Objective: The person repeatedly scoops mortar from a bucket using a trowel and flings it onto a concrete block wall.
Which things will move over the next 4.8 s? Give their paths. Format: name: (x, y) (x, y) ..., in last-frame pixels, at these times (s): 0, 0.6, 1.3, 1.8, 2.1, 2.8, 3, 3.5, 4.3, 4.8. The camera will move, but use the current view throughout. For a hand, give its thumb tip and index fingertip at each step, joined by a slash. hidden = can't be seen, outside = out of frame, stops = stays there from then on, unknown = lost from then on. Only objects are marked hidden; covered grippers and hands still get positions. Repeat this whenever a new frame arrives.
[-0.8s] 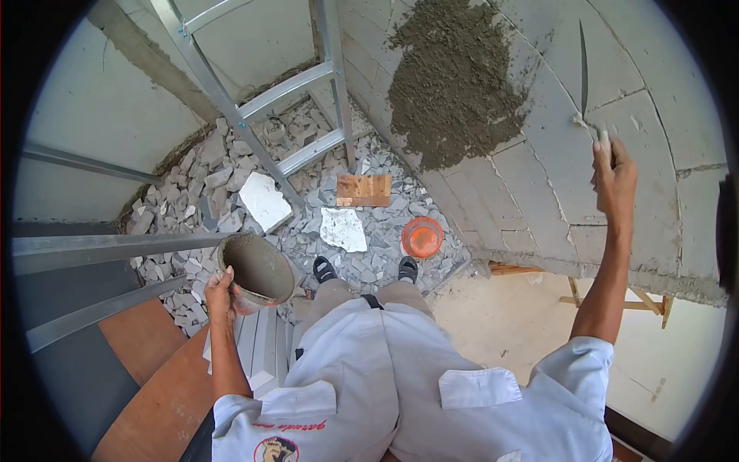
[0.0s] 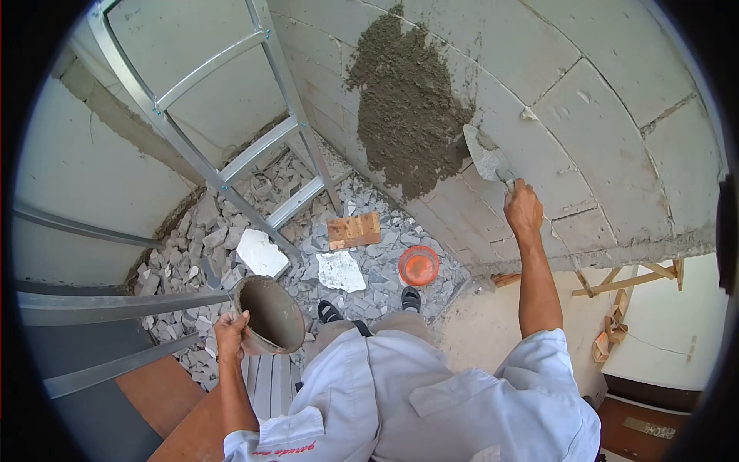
mortar-coated bucket: (270, 315) (272, 294) (266, 271) (286, 268) (278, 284) (261, 292) (270, 264) (282, 252) (280, 260) (260, 325)
pointed steel trowel: (487, 158) (464, 107) (292, 229) (298, 284) (328, 269) (438, 95) (322, 242) (287, 228) (330, 262) (487, 94)
left hand: (247, 313)/(241, 319) (245, 295)/(238, 300) (238, 280)/(233, 279) (260, 276)/(258, 283) (244, 287)/(249, 294) (240, 301)/(236, 303) (243, 280)/(238, 276) (251, 261)/(247, 255) (247, 271)/(249, 276) (227, 327)/(236, 325)
right hand: (510, 193)/(517, 188) (481, 154)/(488, 156) (344, 263)/(337, 245) (345, 312)/(342, 306) (372, 294)/(380, 281) (480, 161)/(484, 145) (376, 276)/(368, 252) (333, 267)/(324, 251) (376, 288)/(377, 276) (492, 141)/(498, 146)

